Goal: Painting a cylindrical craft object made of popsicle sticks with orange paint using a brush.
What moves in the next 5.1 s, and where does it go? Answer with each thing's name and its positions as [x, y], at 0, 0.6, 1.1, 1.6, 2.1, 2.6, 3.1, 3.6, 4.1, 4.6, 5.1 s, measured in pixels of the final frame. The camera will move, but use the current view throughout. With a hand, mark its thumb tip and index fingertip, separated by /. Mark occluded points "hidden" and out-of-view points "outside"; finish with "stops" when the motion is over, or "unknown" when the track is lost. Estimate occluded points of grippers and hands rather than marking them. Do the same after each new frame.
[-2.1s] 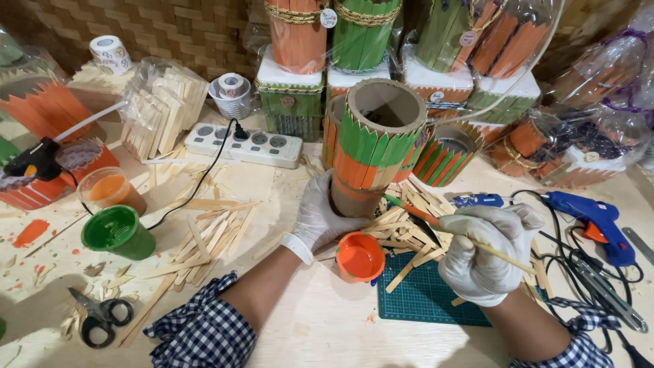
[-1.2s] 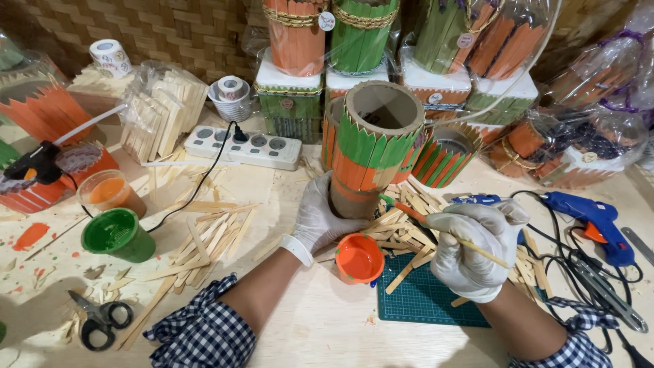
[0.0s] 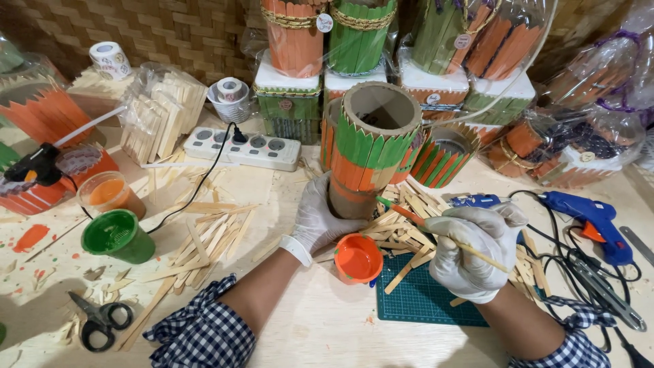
paintbrush with wooden handle: [443, 233] [440, 228] [443, 232] [451, 237] [454, 241] [448, 242] stops
right hand: [437, 239]/[431, 229] [434, 233]/[433, 227] [438, 238]/[434, 230] [443, 244]/[435, 232] [468, 239]/[448, 234] [461, 248]/[442, 232] [464, 249]/[445, 232] [460, 251]/[444, 234] [460, 258]/[443, 237] [461, 260]/[447, 235] [458, 257]/[445, 232]

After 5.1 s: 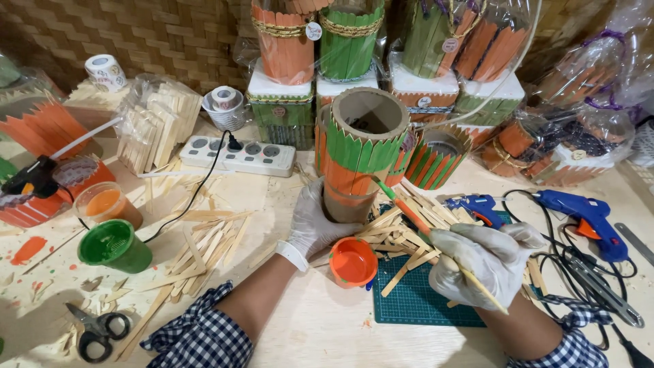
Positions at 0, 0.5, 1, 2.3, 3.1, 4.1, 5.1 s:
paintbrush with wooden handle: [439, 246] [435, 251] [438, 246] [473, 280] [462, 267] [381, 243] [412, 233]
left hand: [366, 223]/[346, 179] [366, 223]/[346, 179] [367, 223]/[348, 180] [359, 223]/[330, 173] [361, 224]/[335, 172] [365, 227]/[347, 182] [366, 226]/[346, 184]
right hand: [449, 257]/[436, 232] [443, 260]/[430, 238] [452, 255]/[435, 240] [481, 281]/[464, 267] [464, 268]/[444, 255] [375, 242]/[375, 245] [418, 227]/[412, 229]

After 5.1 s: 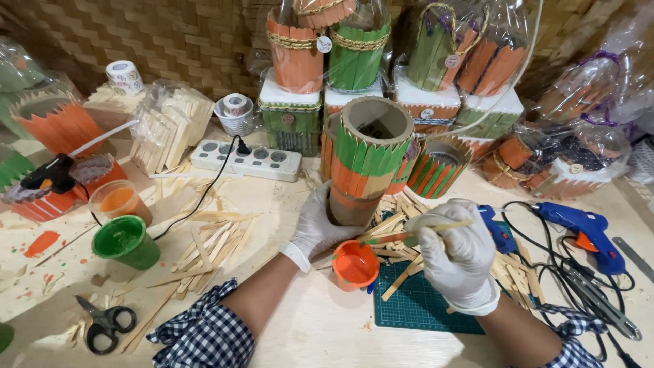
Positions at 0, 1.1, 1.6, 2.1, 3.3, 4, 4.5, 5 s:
paintbrush with wooden handle: [415, 234] [428, 242] [420, 236] [420, 240] [427, 241] [417, 237] [390, 254] [383, 250]
right hand: [420, 228]/[415, 230] [434, 243]/[435, 236] [422, 236]/[421, 231] [424, 241]/[416, 230] [423, 248]/[420, 237] [426, 241]/[421, 230] [397, 253]/[397, 249] [387, 250]/[382, 250]

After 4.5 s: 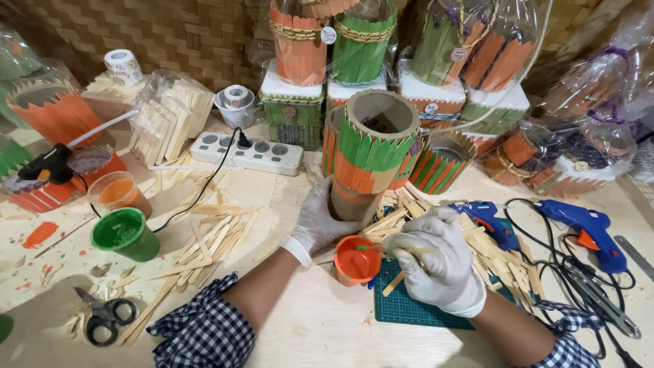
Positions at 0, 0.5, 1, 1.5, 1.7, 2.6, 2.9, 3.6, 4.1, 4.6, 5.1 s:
paintbrush with wooden handle: [394, 249] [387, 245] [449, 238] [430, 233] [433, 232] [430, 242] [432, 238] [434, 247] [439, 245] [438, 243] [446, 250]
right hand: [401, 249]/[402, 245] [391, 245]/[386, 245] [454, 236]/[469, 249] [439, 231]/[431, 225] [446, 236]/[438, 228] [438, 252]/[433, 236] [441, 249]/[434, 235] [443, 255]/[433, 237] [449, 256]/[438, 237] [448, 253]/[439, 233] [453, 266]/[442, 242]

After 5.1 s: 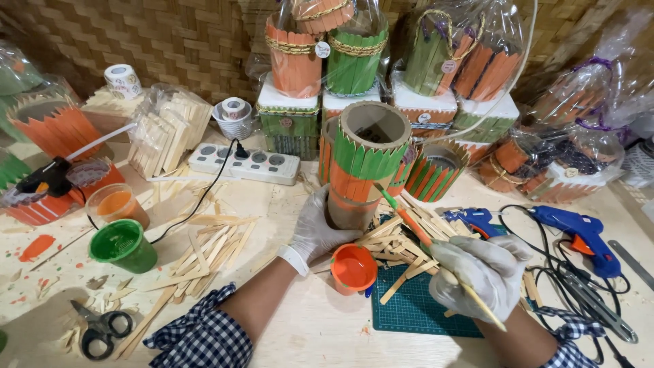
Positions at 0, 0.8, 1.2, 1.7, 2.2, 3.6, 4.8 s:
paintbrush with wooden handle: [439, 256] [382, 250] [381, 250] [437, 242] [425, 237] [414, 243] [419, 255]
right hand: [447, 271]/[436, 248] [380, 249]/[375, 249] [378, 246]/[379, 250] [437, 247]/[426, 240] [422, 239]/[423, 237] [412, 251]/[414, 240] [431, 261]/[417, 252]

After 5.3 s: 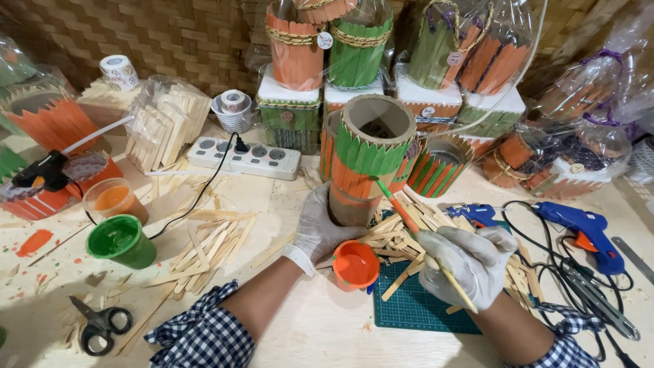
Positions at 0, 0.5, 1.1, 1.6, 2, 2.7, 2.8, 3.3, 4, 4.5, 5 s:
paintbrush with wooden handle: [426, 245] [425, 243] [428, 248] [421, 249] [432, 250] [455, 261] [456, 263] [391, 254] [393, 251] [448, 256] [435, 238]
right hand: [453, 251]/[424, 255] [437, 246]/[423, 238] [438, 257]/[429, 246] [433, 253]/[420, 237] [445, 259]/[434, 249] [464, 264]/[447, 249] [463, 264]/[442, 251] [394, 255]/[387, 255] [399, 249]/[390, 247] [455, 255]/[455, 258] [454, 238]/[460, 242]

